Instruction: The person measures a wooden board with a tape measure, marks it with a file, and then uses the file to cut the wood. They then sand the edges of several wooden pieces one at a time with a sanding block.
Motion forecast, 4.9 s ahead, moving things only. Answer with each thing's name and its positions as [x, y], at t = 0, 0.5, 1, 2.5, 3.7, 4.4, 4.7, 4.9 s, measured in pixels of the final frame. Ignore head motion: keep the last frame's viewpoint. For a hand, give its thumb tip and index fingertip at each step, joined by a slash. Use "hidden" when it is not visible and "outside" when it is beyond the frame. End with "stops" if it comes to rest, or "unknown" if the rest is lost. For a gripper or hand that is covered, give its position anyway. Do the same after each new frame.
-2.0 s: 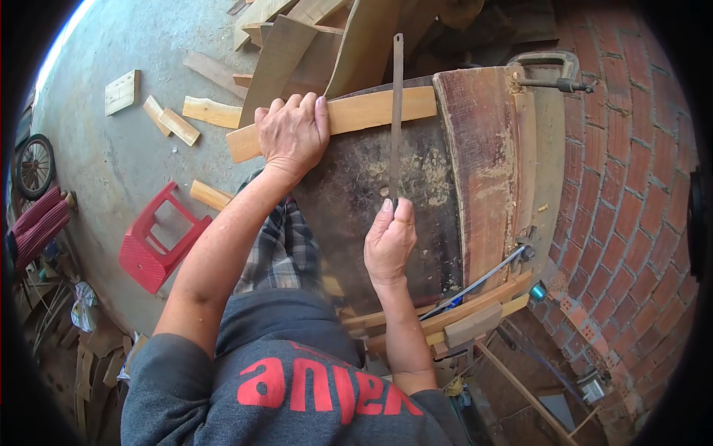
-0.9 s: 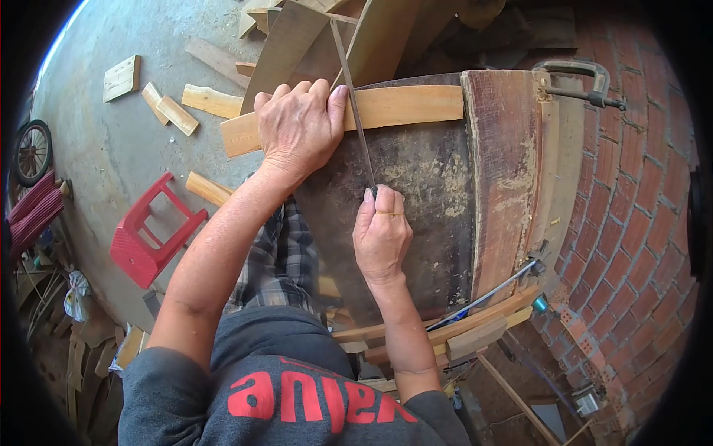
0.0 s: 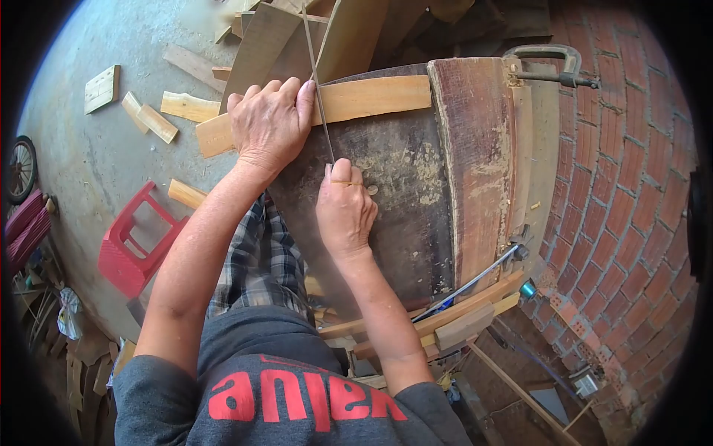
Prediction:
flat metal file with dark handle: [319, 95] [323, 109] [315, 71] [323, 106] [312, 70] [312, 66] [313, 73] [322, 103]
right hand: [328, 168]/[338, 178] [330, 180]/[342, 188] [327, 157]/[338, 164] [332, 171]/[343, 179] [326, 150]/[337, 157] [327, 149]/[339, 157] [328, 151]/[340, 158] [330, 165]/[343, 172]

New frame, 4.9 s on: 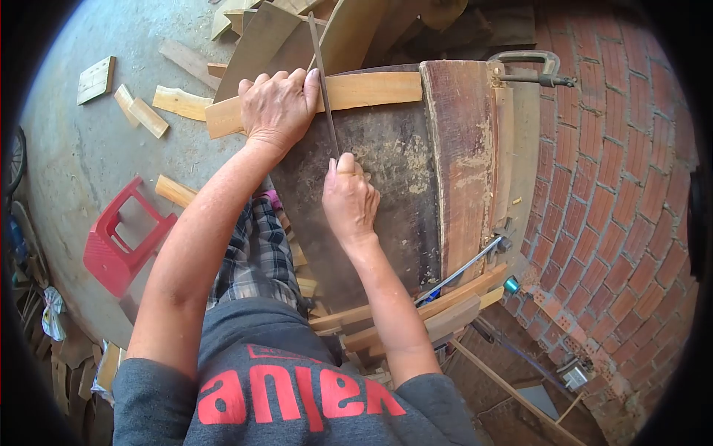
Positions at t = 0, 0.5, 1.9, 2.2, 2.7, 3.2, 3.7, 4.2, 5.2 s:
flat metal file with dark handle: [325, 94] [317, 54] [325, 91] [317, 64] [319, 61] [324, 97] [315, 56] [322, 79] [312, 46]
right hand: [330, 150]/[341, 157] [326, 130]/[336, 138] [335, 161]/[345, 169] [331, 141]/[340, 148] [330, 133]/[339, 140] [332, 159]/[342, 166] [334, 131]/[341, 139] [334, 142]/[343, 149] [333, 125]/[341, 131]

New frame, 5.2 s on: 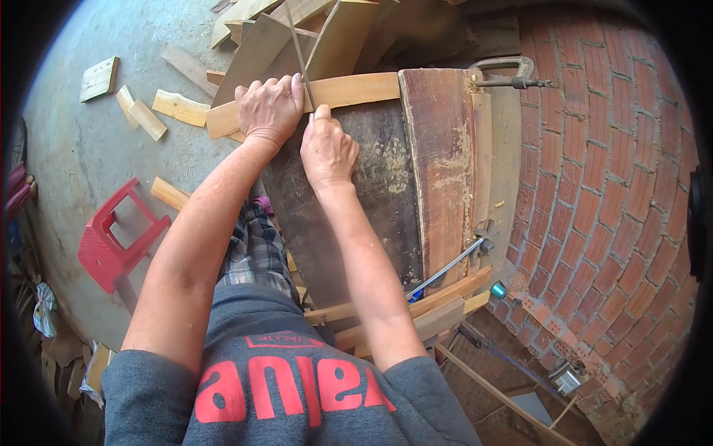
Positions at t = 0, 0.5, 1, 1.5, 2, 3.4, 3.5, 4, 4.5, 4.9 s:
curved light wooden slat: [302, 97] [302, 97] [300, 98] [300, 97] [307, 109] [451, 371] [438, 376] [448, 343] [441, 319] [420, 295]
flat metal file with dark handle: [300, 56] [309, 85] [312, 103] [330, 177] [400, 273] [416, 399] [425, 384] [451, 410] [453, 394] [443, 373]
left hand: [297, 78]/[285, 94] [297, 77]/[286, 93] [298, 76]/[287, 92] [298, 78]/[287, 90] [302, 128]/[301, 103] [469, 361]/[465, 359] [486, 352]/[483, 348] [490, 300]/[496, 288] [484, 218]/[477, 228] [448, 188]/[451, 207]
right hand: [317, 126]/[324, 132] [317, 144]/[326, 150] [321, 154]/[327, 159] [340, 235]/[347, 243] [372, 319]/[372, 321] [393, 412]/[393, 402] [392, 412]/[392, 403] [404, 405]/[400, 398] [412, 387]/[406, 383] [407, 369]/[401, 364]

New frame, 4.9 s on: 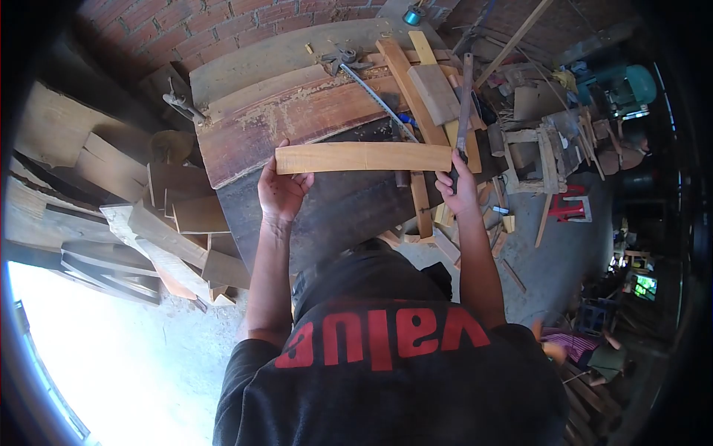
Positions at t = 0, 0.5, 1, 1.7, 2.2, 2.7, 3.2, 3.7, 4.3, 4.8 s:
curved light wooden slat: [364, 156] [355, 188] [360, 136] [455, 120] [471, 124] [492, 126] [489, 146] [476, 149] [476, 194] hidden
flat metal file with dark handle: [465, 109] [432, 120] [437, 165] [488, 167] hidden hidden hidden hidden hidden hidden
wooden sanding block wrapped in gray sandpaper: [469, 105] [469, 105] [469, 105] [469, 105] [469, 105] [467, 100] [501, 126] [505, 135] [392, 207] [326, 217]
left hand: [270, 158]/[288, 143] [276, 199]/[291, 197] [304, 188]/[309, 179] [404, 177]/[398, 162] [439, 181]/[432, 164] [469, 169]/[456, 158] [484, 198]/[473, 185] [452, 178]/[449, 184] [317, 318]/[309, 315] [383, 366]/[383, 366]
right hand: [455, 151]/[450, 156] [430, 162]/[432, 171] [455, 188]/[450, 192] [494, 188]/[497, 184] [479, 118]/[493, 107] [462, 105]/[472, 89] [514, 129]/[498, 125] [520, 135]/[495, 128] [394, 208]/[390, 181] [328, 220]/[318, 190]

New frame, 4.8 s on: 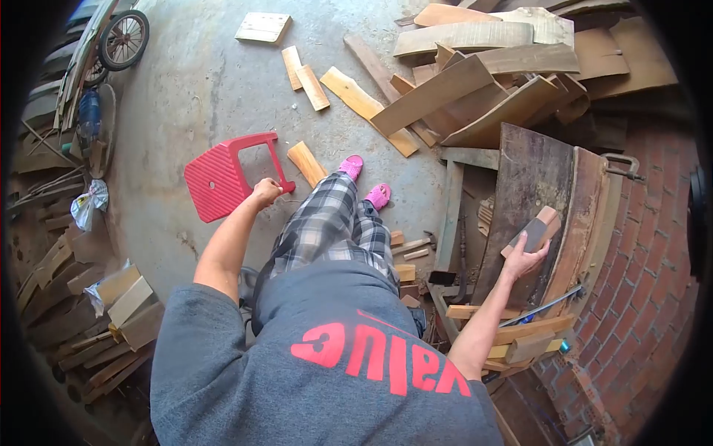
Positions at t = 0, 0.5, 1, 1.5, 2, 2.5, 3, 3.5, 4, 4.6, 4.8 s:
wooden sanding block wrapped in gray sandpaper: [533, 234] [532, 230] [546, 239] [543, 236] [539, 233] [535, 230] [544, 239] [544, 282] [551, 257] [557, 218] [578, 218]
short yellow wooden board with orange grain: [309, 165] [309, 165] [309, 165] [308, 164] [304, 143] [359, 125] [519, 176] [548, 218] [545, 221] [548, 219] [551, 216]
short yellow wooden board: hidden hidden hidden hidden [308, 156] [358, 133] [511, 180] [545, 211] [542, 206] stops
left hand: [284, 190]/[280, 189] [316, 188]/[310, 189] [326, 168]/[306, 173] [321, 163]/[294, 166] [315, 150]/[293, 138] [359, 142]/[356, 104] [489, 200]/[528, 157] [533, 236]/[566, 204] [498, 213]/[523, 194] [507, 215]/[529, 192] [505, 213]/[537, 192]
right hand: [525, 232]/[551, 240] [528, 229]/[550, 232] [536, 236]/[552, 241] [520, 221]/[540, 222] [519, 220]/[541, 224] [530, 226]/[552, 236] [537, 234]/[554, 245] [543, 278]/[549, 288] [551, 252]/[556, 266] [544, 211]/[568, 221] [568, 211]/[586, 220]

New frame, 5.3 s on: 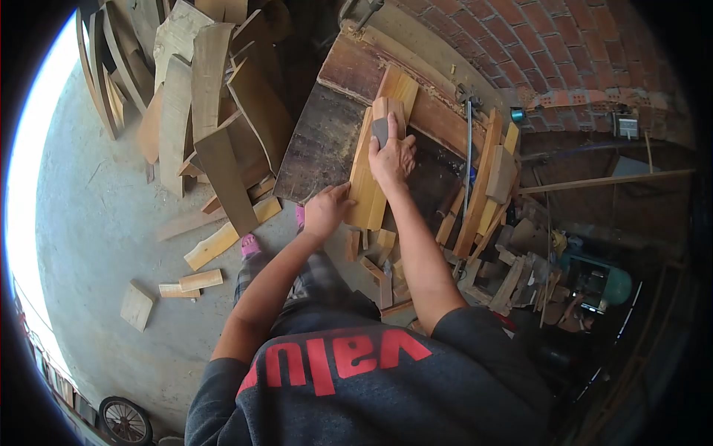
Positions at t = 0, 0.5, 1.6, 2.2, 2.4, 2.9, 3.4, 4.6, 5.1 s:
wooden sanding block wrapped in gray sandpaper: [385, 127] [385, 139] [412, 71] [406, 67] [393, 134] [393, 131] [395, 110] [394, 131] [393, 128]
short yellow wooden board with orange grain: [388, 125] [388, 145] [401, 105] stops
left hand: [353, 207]/[345, 178] [360, 201]/[357, 170] [374, 153]/[371, 135] stops
right hand: [375, 138]/[394, 111] [374, 150]/[395, 124] [403, 76]/[420, 58] [396, 75]/[412, 58] [380, 149]/[399, 121] [380, 145]/[400, 117] [385, 122]/[404, 96] [383, 141]/[403, 112] [382, 142]/[403, 115]

